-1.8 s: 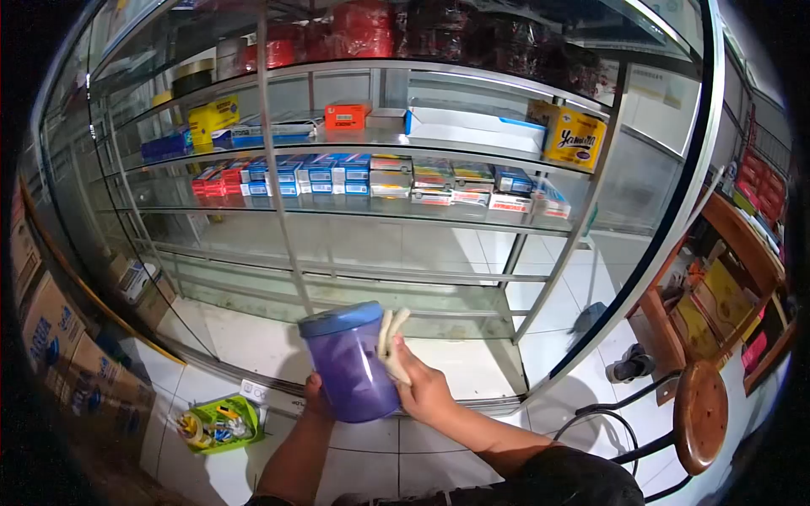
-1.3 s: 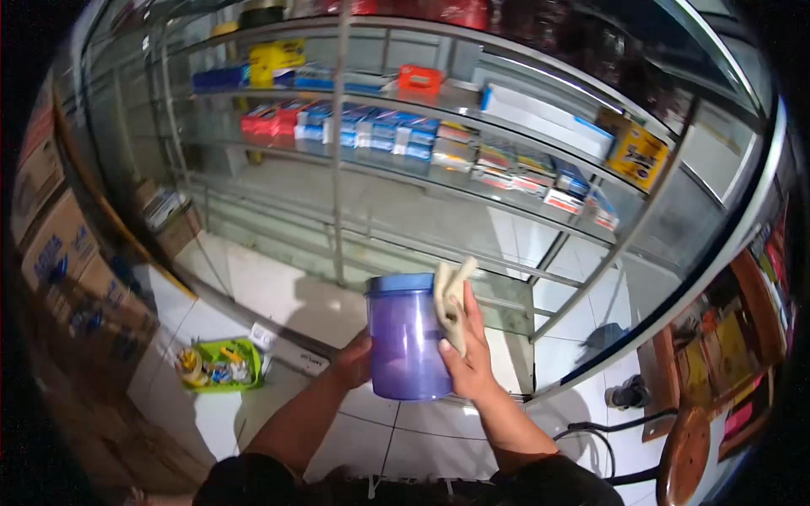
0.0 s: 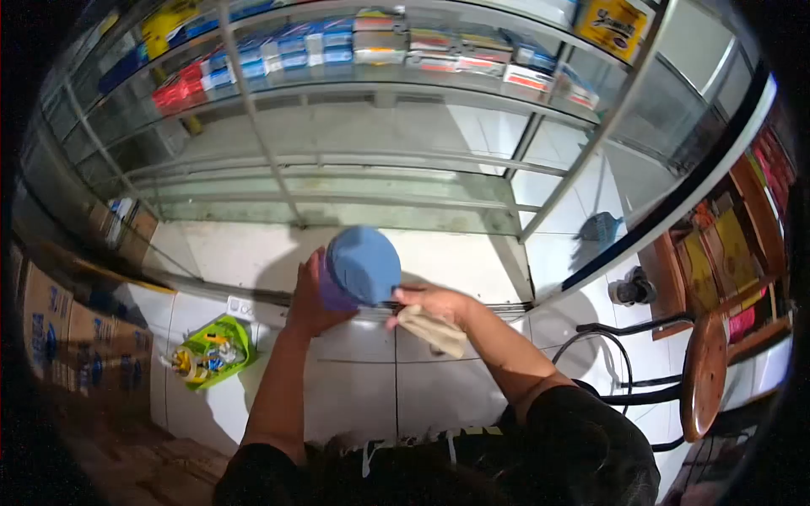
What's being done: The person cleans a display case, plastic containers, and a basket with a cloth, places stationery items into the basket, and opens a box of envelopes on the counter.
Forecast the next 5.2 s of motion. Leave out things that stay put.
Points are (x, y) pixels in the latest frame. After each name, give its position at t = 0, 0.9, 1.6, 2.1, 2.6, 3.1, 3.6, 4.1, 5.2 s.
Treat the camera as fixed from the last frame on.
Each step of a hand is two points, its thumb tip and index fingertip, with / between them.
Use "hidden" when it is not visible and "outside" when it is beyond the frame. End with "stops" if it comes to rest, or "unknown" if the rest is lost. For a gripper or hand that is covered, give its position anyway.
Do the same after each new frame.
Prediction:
purple jar with blue lid: (357, 269) (516, 235) (519, 241) stops
beige cloth: (432, 330) (493, 269) (422, 298) (408, 335) (395, 387) (396, 310) (373, 275) (368, 288) (335, 289)
clear plastic box with blue latch: hidden hidden (281, 366) (317, 388) (336, 397) (328, 297) (342, 298) (355, 265) (286, 253)
left hand: (361, 310)/(322, 248) (313, 286)/(309, 253) (259, 349)/(254, 325) (312, 385)/(294, 366) (354, 363)/(339, 358) (313, 313)/(289, 267) (346, 306)/(309, 258) (366, 284)/(311, 245) (247, 260)/(284, 231)
right hand: (400, 277)/(389, 294) (524, 245)/(512, 242) (441, 259)/(420, 265) (403, 313)/(396, 315) (384, 374)/(386, 376) (386, 294)/(383, 289) (383, 307)/(355, 292) (377, 320)/(346, 295) (383, 306)/(364, 282)

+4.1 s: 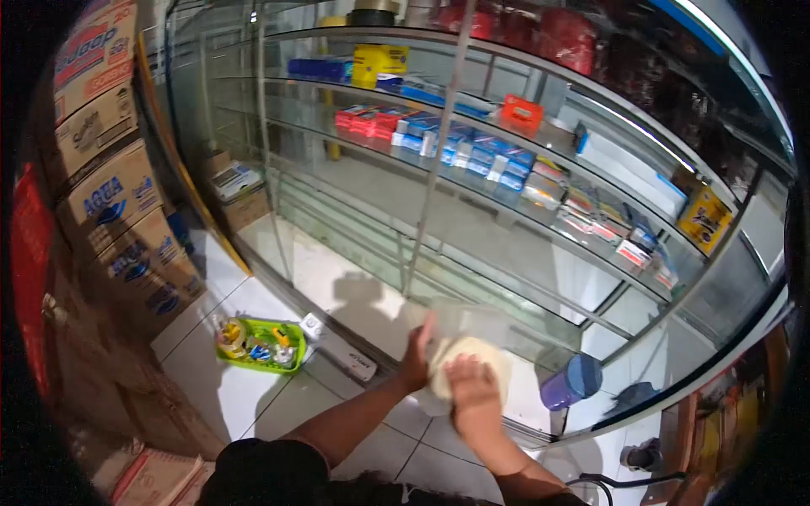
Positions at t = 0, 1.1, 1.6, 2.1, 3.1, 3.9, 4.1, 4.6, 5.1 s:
beige cloth: (470, 368) (471, 357) (502, 329) (504, 340) (500, 380) (564, 328) (488, 352) (530, 332) (476, 407)
clear plastic box with blue latch: (458, 348) (421, 316) (435, 352) (420, 306) (472, 309) (460, 321) (476, 320) (459, 327) (439, 306)
left hand: (450, 366)/(426, 316) (381, 302)/(421, 296) (413, 323)/(443, 325) (395, 313)/(431, 307) (364, 310)/(385, 258) (416, 338)/(450, 337) (428, 347)/(459, 352) (434, 364)/(421, 328) (417, 345)/(398, 326)
right hand: (462, 394)/(451, 366) (496, 381)/(497, 360) (501, 370)/(495, 340) (508, 362)/(514, 339) (526, 370)/(540, 329) (560, 346)/(575, 322) (471, 383)/(460, 355) (521, 362)/(520, 331) (477, 373)/(473, 382)

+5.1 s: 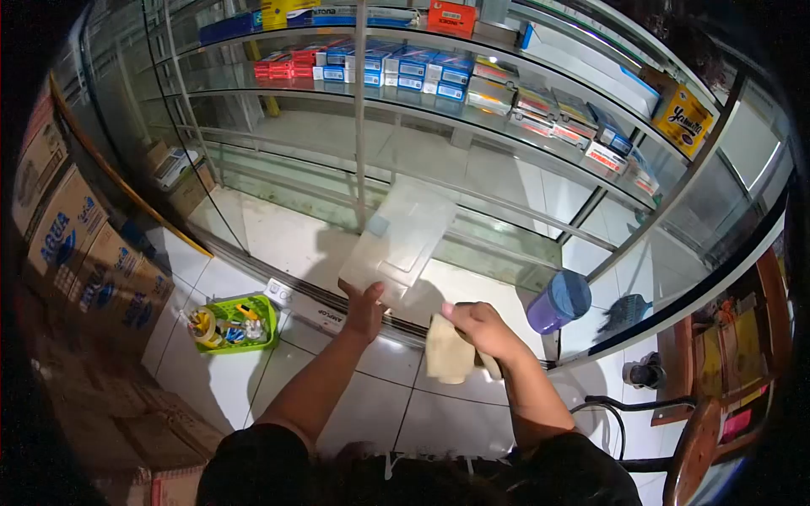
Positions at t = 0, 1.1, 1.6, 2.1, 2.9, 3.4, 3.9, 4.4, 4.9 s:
beige cloth: (453, 349) (517, 345) (515, 341) (450, 341) (426, 393) (411, 395) (342, 346) (377, 345) (424, 358)
clear plastic box with blue latch: (399, 240) (470, 287) (501, 289) stops
yellow tape dispenser: (252, 321) (252, 321) (252, 321) (252, 321) (251, 319) (249, 324) (297, 343) (350, 366) (365, 381)
left hand: (378, 288)/(357, 271) (420, 329)/(419, 315) (406, 311)/(406, 300) (385, 302)/(381, 289) (268, 331)/(237, 323) (265, 334)/(239, 312) (287, 326)/(296, 323) (352, 386)/(347, 346) (361, 400)/(373, 364)
right hand: (446, 311)/(445, 320) (475, 314)/(483, 302) (498, 306)/(506, 292) (446, 311)/(455, 301) (421, 391)/(426, 379) (413, 401)/(414, 390) (337, 364)/(341, 342) (378, 334)/(369, 347) (409, 371)/(420, 372)

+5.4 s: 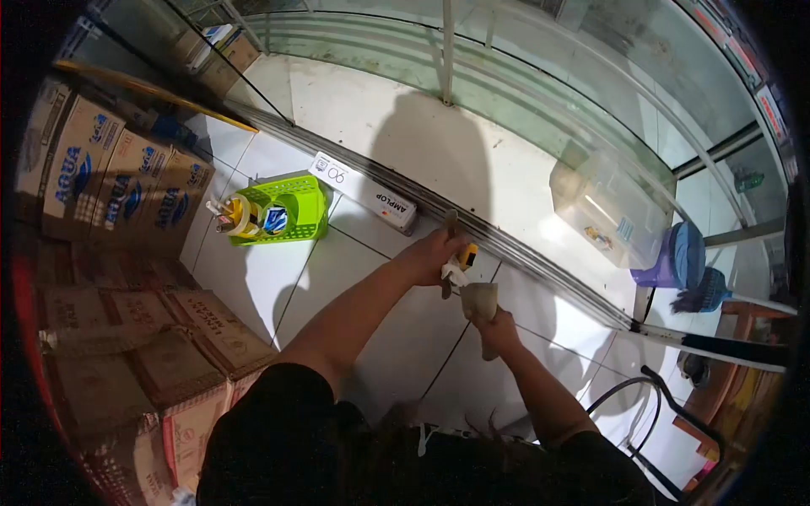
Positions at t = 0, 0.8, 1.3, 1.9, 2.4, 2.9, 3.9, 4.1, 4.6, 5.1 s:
beige cloth: (481, 309) (457, 314) (436, 315) (431, 277) (421, 317) (450, 355) (449, 346) (435, 345) (428, 338) (441, 313)
round green container with dark blue top: (276, 219) (276, 217) (282, 220) (329, 227) (389, 327) (380, 290) (399, 256) stops
left hand: (449, 285)/(470, 240) (281, 231)/(278, 190) (285, 238)/(278, 197) (321, 265)/(338, 195) (355, 360)/(407, 321) (360, 321)/(398, 284) (280, 255)/(268, 251) (247, 240)/(217, 236) (259, 221)/(226, 221) (243, 208)/(231, 203)
right hand: (469, 311)/(480, 309) (445, 324)/(456, 319) (423, 322)/(433, 319) (427, 292)/(414, 284) (415, 267)/(392, 279) (429, 342)/(443, 350) (434, 336)/(446, 341) (419, 334)/(431, 344) (414, 332)/(422, 335) (434, 331)/(447, 308)

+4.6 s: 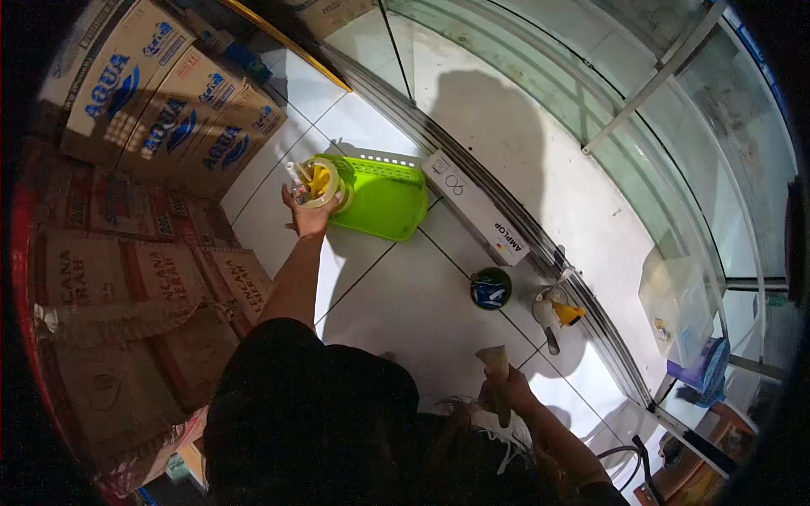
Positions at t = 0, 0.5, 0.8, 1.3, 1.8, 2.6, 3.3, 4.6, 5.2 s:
beige cloth: (495, 377) (509, 353) (507, 355) (509, 379) (506, 380) (518, 403) (733, 403) (668, 382) (715, 467)
green plastic basket: (370, 197) (370, 197) (370, 197) (370, 197) (370, 197) (349, 189) (670, 248) (719, 271) (625, 412)
stationery holder with tape rolls: (318, 183) (318, 175) (365, 199) (440, 272) (459, 258) (457, 264) stops
left hand: (335, 196)/(293, 183) (327, 183)/(313, 171) (375, 225)/(354, 185) (431, 298)/(440, 240) (447, 282)/(450, 228) (334, 211)/(335, 205) (703, 268)/(697, 189) (723, 317)/(741, 247) (696, 384)/(681, 359)
right hand: (487, 370)/(487, 370) (500, 369)/(514, 347) (496, 374)/(505, 349) (499, 403)/(506, 377) (497, 403)/(506, 375) (509, 431)/(508, 404) (695, 432)/(738, 395) (640, 407)/(683, 380) unknown

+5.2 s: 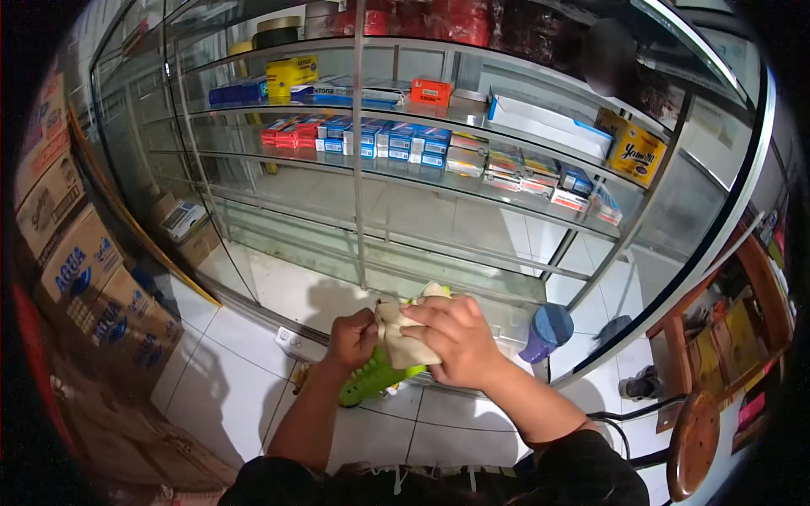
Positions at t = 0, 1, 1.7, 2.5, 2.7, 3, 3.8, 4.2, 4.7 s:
beige cloth: (408, 331) (462, 306) (443, 314) (492, 314) (440, 356) (529, 299) (454, 314) (451, 352) (450, 423)
green plastic basket: (383, 367) (398, 348) (363, 327) (384, 287) (357, 277) (413, 311) (423, 322) (377, 290) (368, 306)
left hand: (385, 326)/(376, 326) (351, 312)/(369, 307) (322, 296)/(333, 271) (382, 332)/(394, 319) (364, 312)/(363, 297) (389, 335)/(386, 306) (414, 340)/(408, 315) (371, 313)/(368, 295) (365, 342)/(375, 329)
right hand: (436, 347)/(413, 328) (480, 335)/(473, 314) (451, 352)/(447, 314) (480, 328)/(458, 323) (450, 351)/(433, 345) (500, 327)/(506, 298) (456, 348)/(455, 309) (458, 342)/(458, 334) (431, 409)/(444, 413)

